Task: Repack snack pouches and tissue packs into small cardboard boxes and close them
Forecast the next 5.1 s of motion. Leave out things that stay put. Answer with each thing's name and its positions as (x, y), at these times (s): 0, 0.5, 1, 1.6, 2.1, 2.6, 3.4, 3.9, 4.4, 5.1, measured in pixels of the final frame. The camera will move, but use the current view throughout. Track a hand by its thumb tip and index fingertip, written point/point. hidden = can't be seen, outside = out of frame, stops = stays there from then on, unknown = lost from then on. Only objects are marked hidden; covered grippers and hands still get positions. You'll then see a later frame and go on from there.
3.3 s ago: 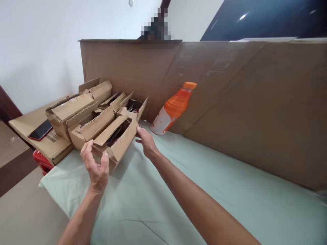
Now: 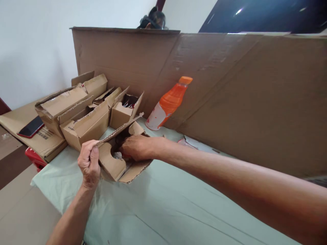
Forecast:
small cardboard box with notched flaps: (122, 152) (139, 167) (144, 177) (149, 179) (152, 189) (153, 191) (142, 175) (133, 162) (105, 140) (104, 138)
small open cardboard box: (125, 112) (125, 112) (125, 112) (125, 112) (125, 112) (125, 112) (125, 112) (125, 112) (125, 112) (128, 103)
red and beige macadamia pouch: (129, 156) (144, 171) (141, 176) (140, 183) (134, 192) (170, 171) (272, 113) (219, 139) stops
left hand: (95, 147)/(100, 144) (108, 155)/(105, 142) (110, 160)/(112, 150) (112, 162)/(114, 151) (113, 163)/(116, 154) (113, 161)/(115, 153) (111, 153)/(110, 150) (99, 147)/(97, 145) (84, 148)/(72, 137) (132, 155)/(127, 138)
right hand: (131, 155)/(129, 160) (136, 177)/(121, 171) (151, 186)/(135, 175) (151, 188)/(141, 191) (142, 196)/(142, 192) unknown

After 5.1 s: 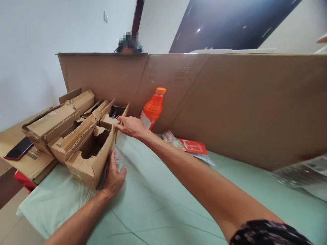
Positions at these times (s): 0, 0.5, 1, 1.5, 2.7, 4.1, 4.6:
small open cardboard box: (114, 117) (130, 132) (143, 154) (153, 164) (173, 175) (180, 179) (178, 169)
bunch of white and brown pouches: hidden (129, 123) (138, 146) (149, 165) hidden (192, 156) (192, 156)
red snack pouch: hidden hidden hidden hidden (157, 177) (145, 180) (213, 119)
left hand: (124, 167)/(118, 150) (122, 165)/(111, 149) (132, 174)/(114, 151) (146, 189)/(122, 155) (143, 193)/(129, 157) (141, 196)/(129, 161) (141, 189)/(125, 157)
right hand: (116, 125)/(117, 121) (143, 131)/(140, 133) (178, 147)/(160, 138) (158, 170)/(159, 178) unknown

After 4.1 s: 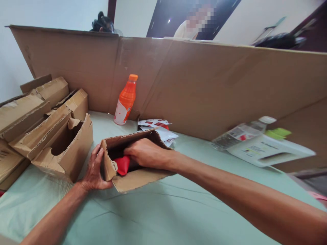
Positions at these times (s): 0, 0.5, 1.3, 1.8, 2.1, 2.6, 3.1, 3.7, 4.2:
small open cardboard box: (134, 161) (132, 150) (110, 130) (100, 115) (91, 110) (93, 105) stops
red snack pouch: (123, 165) (172, 105) (152, 122) stops
left hand: (116, 180)/(102, 150) (117, 174)/(99, 147) (113, 171)/(105, 148) (110, 171)/(107, 154) (111, 173)/(111, 163) (113, 180)/(115, 172) (69, 189)/(73, 180) (30, 154)/(34, 139) (41, 136)/(45, 133)
right hand: (133, 155)/(130, 161) (191, 108)/(182, 99) (112, 151)/(116, 143) (105, 131)/(106, 129) (99, 135)/(96, 130) (106, 155)/(102, 151) stops

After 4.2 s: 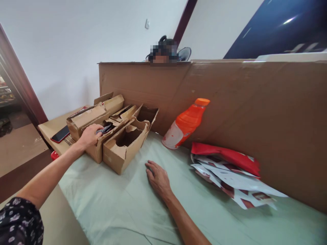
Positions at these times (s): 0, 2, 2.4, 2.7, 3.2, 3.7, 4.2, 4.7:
white and brown pouch: (106, 128) hidden (105, 118) (145, 77) (215, 161) (217, 195) stops
right hand: (148, 169)/(143, 165) (148, 169)/(143, 165) (148, 168)/(143, 165) (147, 163)/(143, 161) (146, 161)/(143, 160) (149, 165)/(144, 163) stops

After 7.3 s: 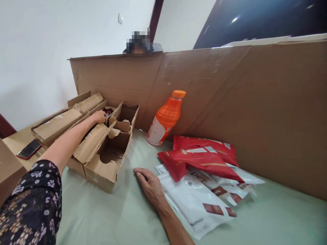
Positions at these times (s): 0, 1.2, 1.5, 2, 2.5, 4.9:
red snack pouch: (108, 112) (105, 102) (104, 100) (209, 101) (286, 162) (286, 162)
right hand: (136, 172)/(132, 171) (137, 172)/(132, 172) (136, 171)/(131, 171) (135, 167)/(129, 166) (135, 168)/(129, 168) (131, 163)/(130, 163)

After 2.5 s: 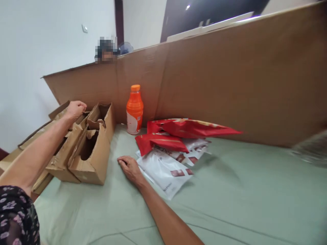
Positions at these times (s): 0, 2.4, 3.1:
white Super Meal pouches: hidden (182, 153) (184, 175)
small cardboard box with taped flaps: (36, 138) (36, 138) (43, 145)
left hand: (89, 106)/(89, 107) (166, 135)/(162, 139) (49, 129)/(46, 129)

